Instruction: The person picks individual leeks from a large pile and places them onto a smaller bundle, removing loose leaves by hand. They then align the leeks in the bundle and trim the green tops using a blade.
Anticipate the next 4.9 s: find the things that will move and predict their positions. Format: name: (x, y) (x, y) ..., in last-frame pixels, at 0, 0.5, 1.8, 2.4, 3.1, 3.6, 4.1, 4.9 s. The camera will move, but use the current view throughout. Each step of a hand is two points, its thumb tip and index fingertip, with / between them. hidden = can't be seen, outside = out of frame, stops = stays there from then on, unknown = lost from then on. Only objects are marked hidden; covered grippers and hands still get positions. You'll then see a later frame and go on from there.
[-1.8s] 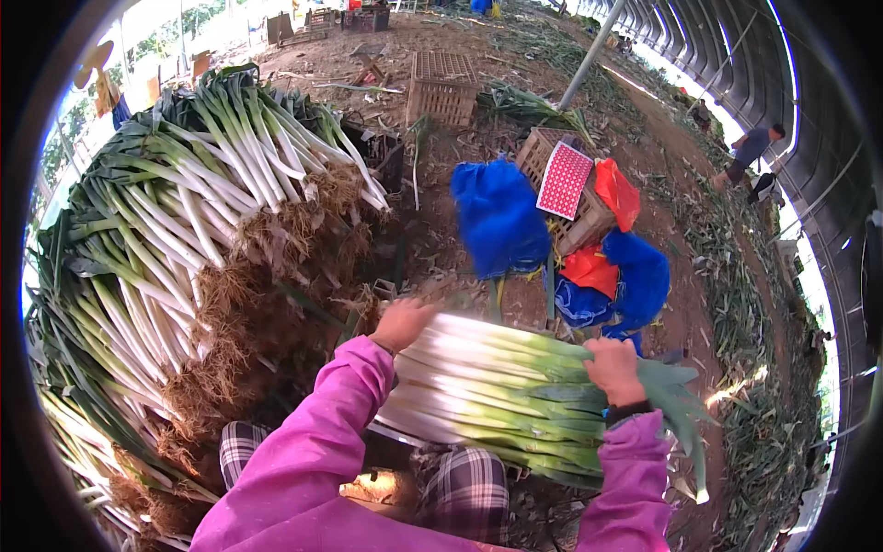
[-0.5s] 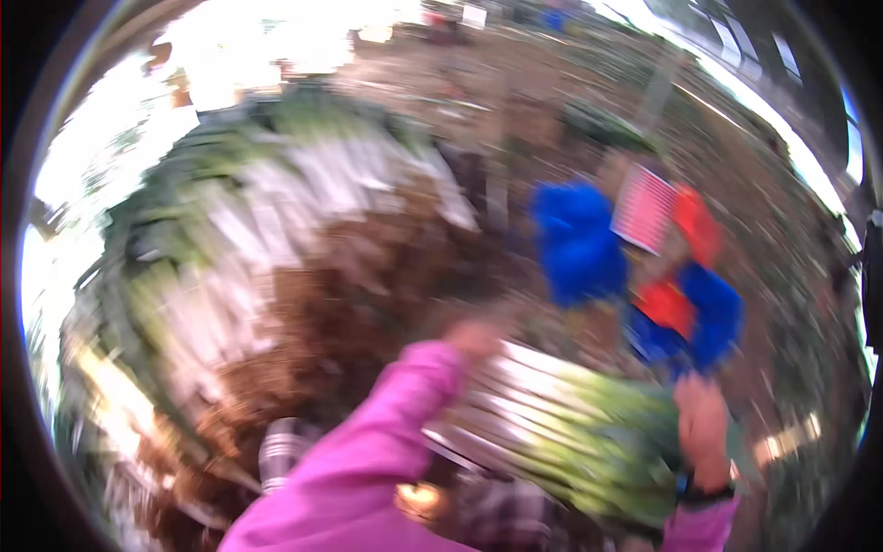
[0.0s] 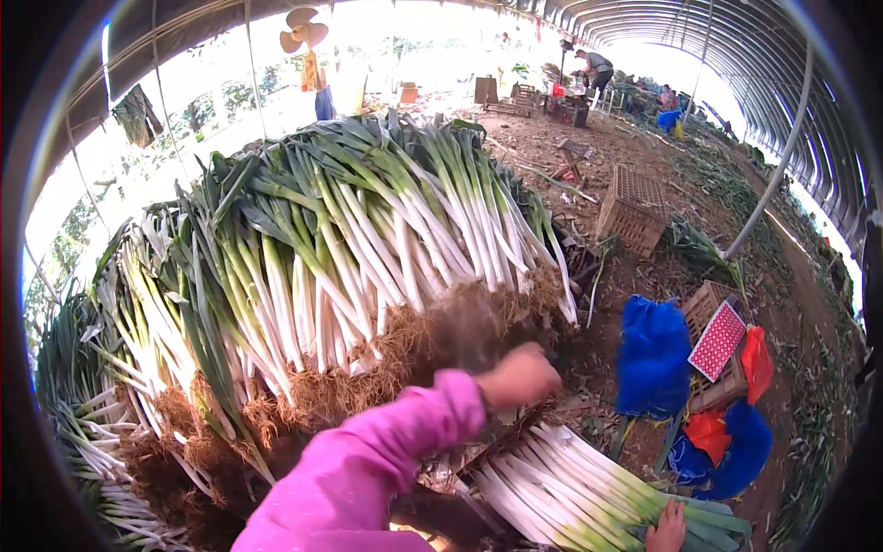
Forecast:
handful of leeks with roots: (466, 214) (466, 214) (477, 217) (463, 272) (496, 285) hidden hidden (615, 496)
left hand: (547, 382)/(544, 384) (488, 267)/(518, 256) (512, 283)/(528, 283) (429, 416)/(471, 379) unknown
right hand: (649, 532)/(668, 506) (640, 532)/(662, 509) (638, 526)/(655, 510) (467, 367)/(488, 320) (366, 349)/(517, 266) unknown

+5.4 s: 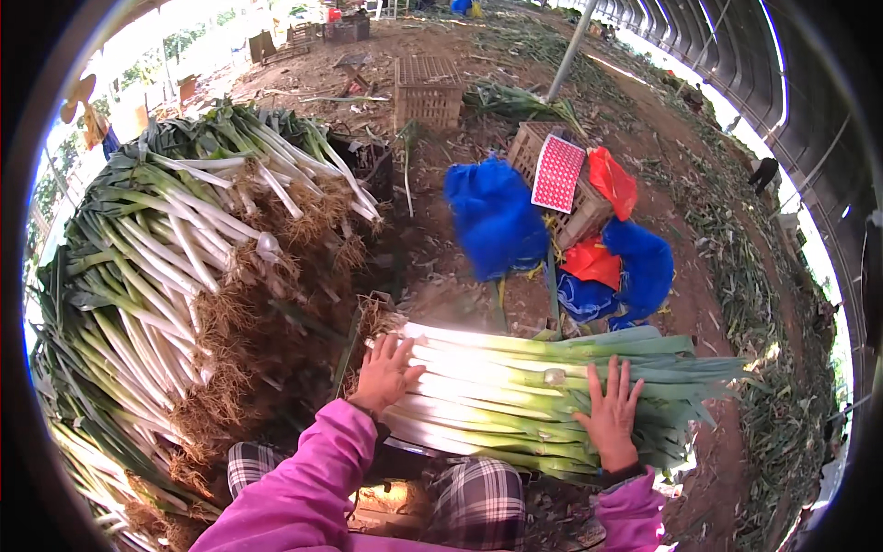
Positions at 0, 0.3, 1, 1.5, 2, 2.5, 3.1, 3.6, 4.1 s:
small bunch of leeks with roots: hidden hidden hidden (172, 192) (172, 192) (172, 192) (178, 199) (171, 214) hidden
left hand: (424, 368)/(411, 337) (419, 368)/(407, 339) (427, 361)/(413, 330) (427, 360)/(415, 331) (241, 199)/(239, 182) (242, 174)/(239, 163) (248, 225)/(244, 222) (239, 258)/(238, 259) unknown
right hand: (579, 409)/(589, 364) (576, 406)/(582, 358) (754, 423)/(774, 406) (555, 400)/(553, 373) (558, 394)/(554, 379) (556, 397)/(557, 381) (555, 392)/(552, 374) (554, 394)/(552, 365) (499, 350)/(510, 314)

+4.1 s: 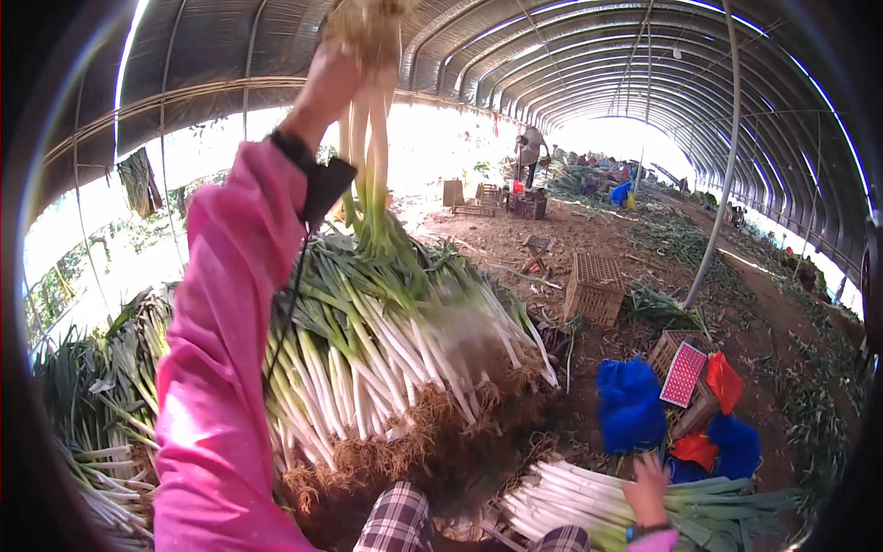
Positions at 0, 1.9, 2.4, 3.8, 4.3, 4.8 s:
small bunch of leeks with roots: (370, 166) (626, 501) hidden hidden hidden hidden
left hand: (374, 62)/(386, 42) (530, 489)/(526, 499) (440, 482)/(439, 483) (488, 435)/(483, 430) (547, 526)/(565, 500) (541, 525)/(558, 495)
right hand: (621, 483)/(634, 459) outside/(651, 532) (652, 549)/(649, 530) (653, 551)/(651, 533) outside/(704, 528) unknown

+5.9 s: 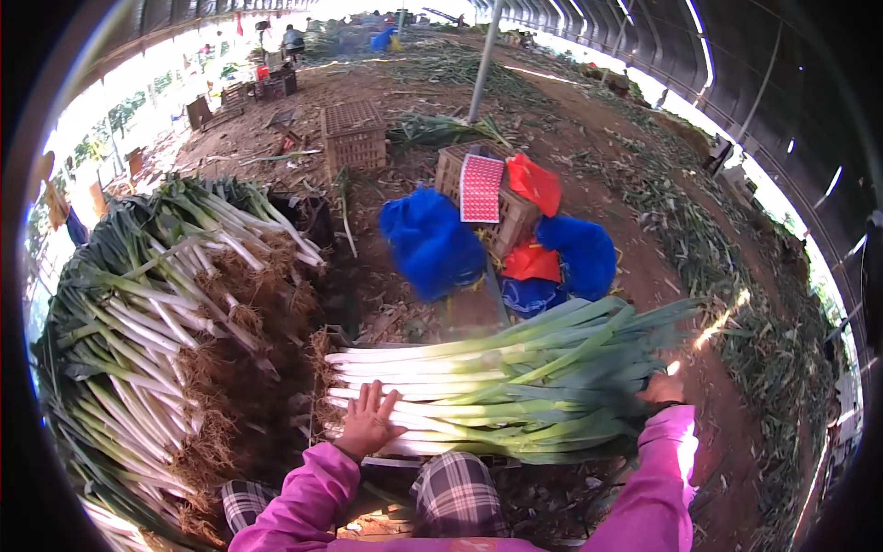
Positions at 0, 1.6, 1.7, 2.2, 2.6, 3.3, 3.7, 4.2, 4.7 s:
single long white leek: hidden (266, 406) (254, 400) (77, 379) (468, 344) (456, 425) hidden hidden hidden
left hand: (403, 427)/(393, 389) (271, 395)/(267, 396) (261, 383)/(256, 383) unknown
right hand: (642, 387)/(655, 384) (483, 425)/(472, 389) (471, 423)/(459, 387) (154, 348)/(135, 326) (594, 367)/(567, 330) (505, 431)/(500, 410) (524, 435)/(520, 416) (525, 377)/(518, 366) (520, 412)/(505, 379)

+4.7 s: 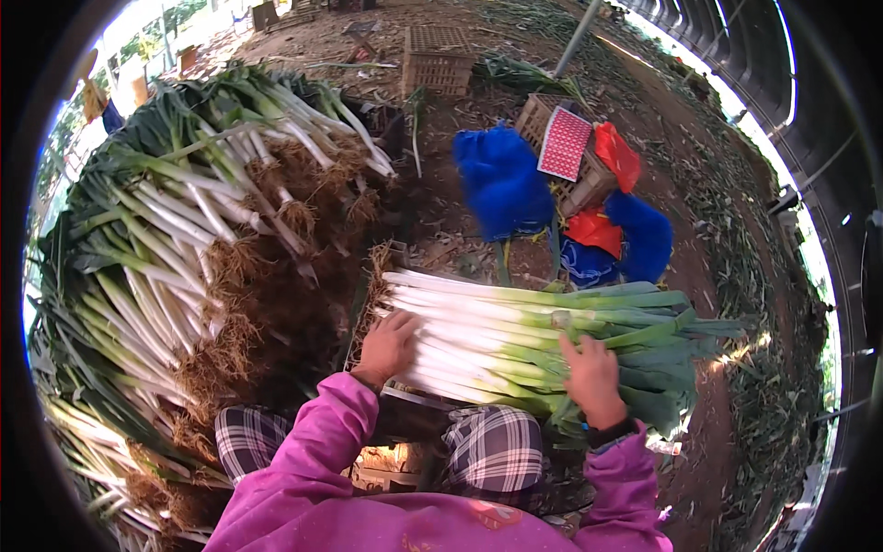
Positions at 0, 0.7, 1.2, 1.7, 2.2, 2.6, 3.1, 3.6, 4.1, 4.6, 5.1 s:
left hand: (411, 332)/(417, 317) (413, 329)/(418, 311) (404, 326)/(410, 310) (412, 334)/(427, 311) (408, 343)/(421, 318) (381, 318)/(395, 304) (418, 303)/(413, 274) (422, 308)/(426, 288) (411, 292)/(413, 288) (419, 269)/(417, 269) (487, 315)/(490, 303)
right hand: (563, 376)/(560, 340) (761, 383)/(773, 374) (638, 419)/(645, 415) (781, 394)/(791, 390) (572, 377)/(581, 351) (564, 371)/(571, 345) (563, 352)/(575, 326) (556, 354)/(567, 322) (579, 316)/(581, 296) (572, 312)/(578, 298) (573, 309)/(574, 296)

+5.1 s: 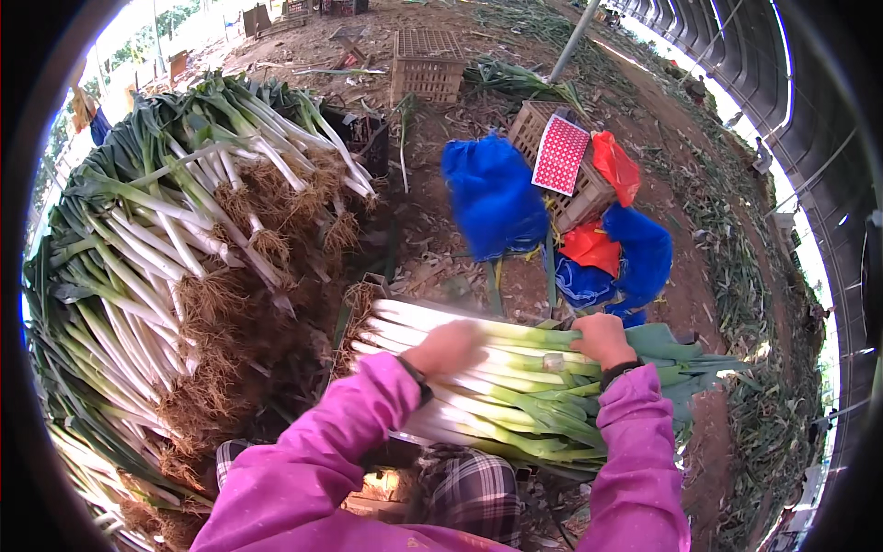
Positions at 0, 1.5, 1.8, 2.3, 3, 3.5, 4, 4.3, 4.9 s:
thin pale leek: (182, 159) (182, 159) (182, 159) (182, 159) (182, 159) (182, 159) (138, 185) (141, 206) (153, 241)
left hand: (480, 351)/(484, 337) (422, 334)/(421, 321) (423, 329)/(420, 317) (417, 327)/(413, 331) (371, 288)/(367, 283) (295, 271)/(296, 265) (223, 156)/(222, 151) (221, 163)/(223, 157) (248, 221)/(255, 209)
right hand: (573, 342)/(575, 328) (572, 376)/(574, 349) (574, 347)/(570, 339) (562, 356)/(564, 353) (579, 343)/(586, 339) (495, 377)/(509, 356) (557, 402)/(567, 391) (559, 412)/(567, 399) (554, 402)/(559, 390)

